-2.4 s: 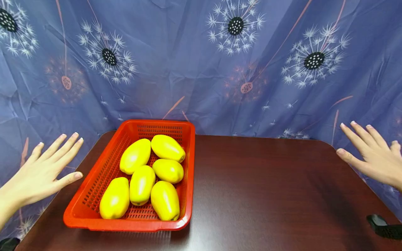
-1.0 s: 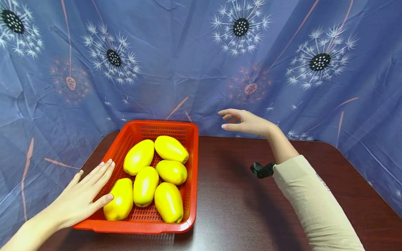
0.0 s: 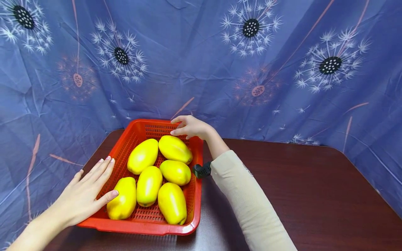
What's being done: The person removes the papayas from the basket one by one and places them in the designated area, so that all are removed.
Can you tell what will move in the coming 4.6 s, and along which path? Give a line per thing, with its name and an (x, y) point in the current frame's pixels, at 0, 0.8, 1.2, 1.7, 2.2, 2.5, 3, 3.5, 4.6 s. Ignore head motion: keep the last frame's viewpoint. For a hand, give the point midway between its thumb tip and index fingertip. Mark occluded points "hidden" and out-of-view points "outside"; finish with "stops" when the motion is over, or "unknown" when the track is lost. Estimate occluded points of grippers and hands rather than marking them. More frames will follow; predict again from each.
yellow papaya: (175, 150) (173, 149) (173, 149) (169, 141) (179, 126) (191, 124) (215, 131) (226, 143) (224, 144)
right hand: (174, 129) (170, 141) (171, 141) (171, 131) (185, 116) (198, 113) (224, 122) (236, 135) (234, 136)

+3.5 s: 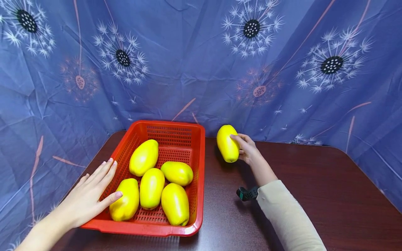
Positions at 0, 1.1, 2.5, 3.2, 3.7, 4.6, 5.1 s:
right hand: (238, 135) (236, 137) (246, 126) (212, 113) (180, 126) (170, 169) (169, 169)

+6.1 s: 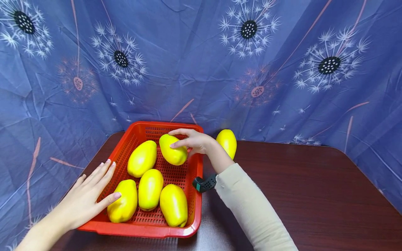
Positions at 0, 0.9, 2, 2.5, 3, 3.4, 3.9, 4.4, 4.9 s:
yellow papaya: (173, 149) (216, 129) (249, 142) (251, 147) (250, 150) (248, 148) (247, 147) stops
right hand: (173, 140) (221, 118) (256, 132) (257, 139) (255, 143) (254, 140) (254, 139) (254, 139) (259, 137)

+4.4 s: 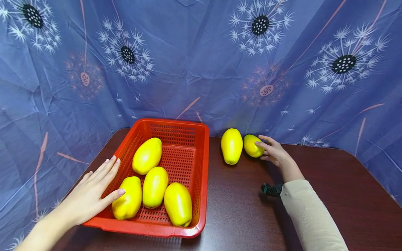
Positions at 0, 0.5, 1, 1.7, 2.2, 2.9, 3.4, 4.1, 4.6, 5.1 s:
yellow papaya: (254, 146) (254, 146) (263, 147) stops
yellow papaya: (178, 204) (178, 204) (178, 204) (178, 204) (178, 204) (178, 204) (177, 204) (178, 205) (177, 202) (176, 194)
right hand: (261, 139) (266, 137) (268, 129) (235, 134) (206, 150) (180, 183) (173, 200) (169, 205) (169, 201) (169, 192)

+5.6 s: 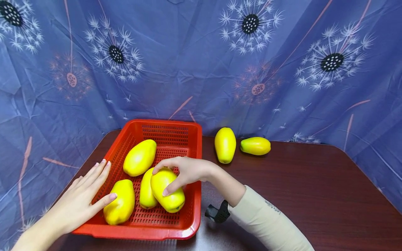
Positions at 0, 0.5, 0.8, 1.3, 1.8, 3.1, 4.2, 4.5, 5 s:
yellow papaya: (168, 190) (171, 184) (176, 180) (192, 169) (219, 160) (275, 163) (287, 169) (286, 169) (284, 163)
right hand: (161, 185) (167, 177) (173, 171) (190, 160) (219, 149) (276, 153) (287, 162) (287, 161) (286, 154)

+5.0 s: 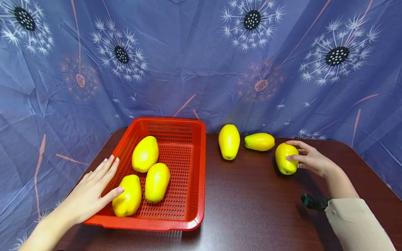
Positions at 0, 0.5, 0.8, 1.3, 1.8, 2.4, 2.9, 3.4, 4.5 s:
yellow papaya: (286, 158) (286, 154) (285, 148) (282, 146) stops
right hand: (290, 150) (289, 147) (288, 140) (285, 137) (286, 138) (290, 130) (278, 117) (242, 118) (164, 134)

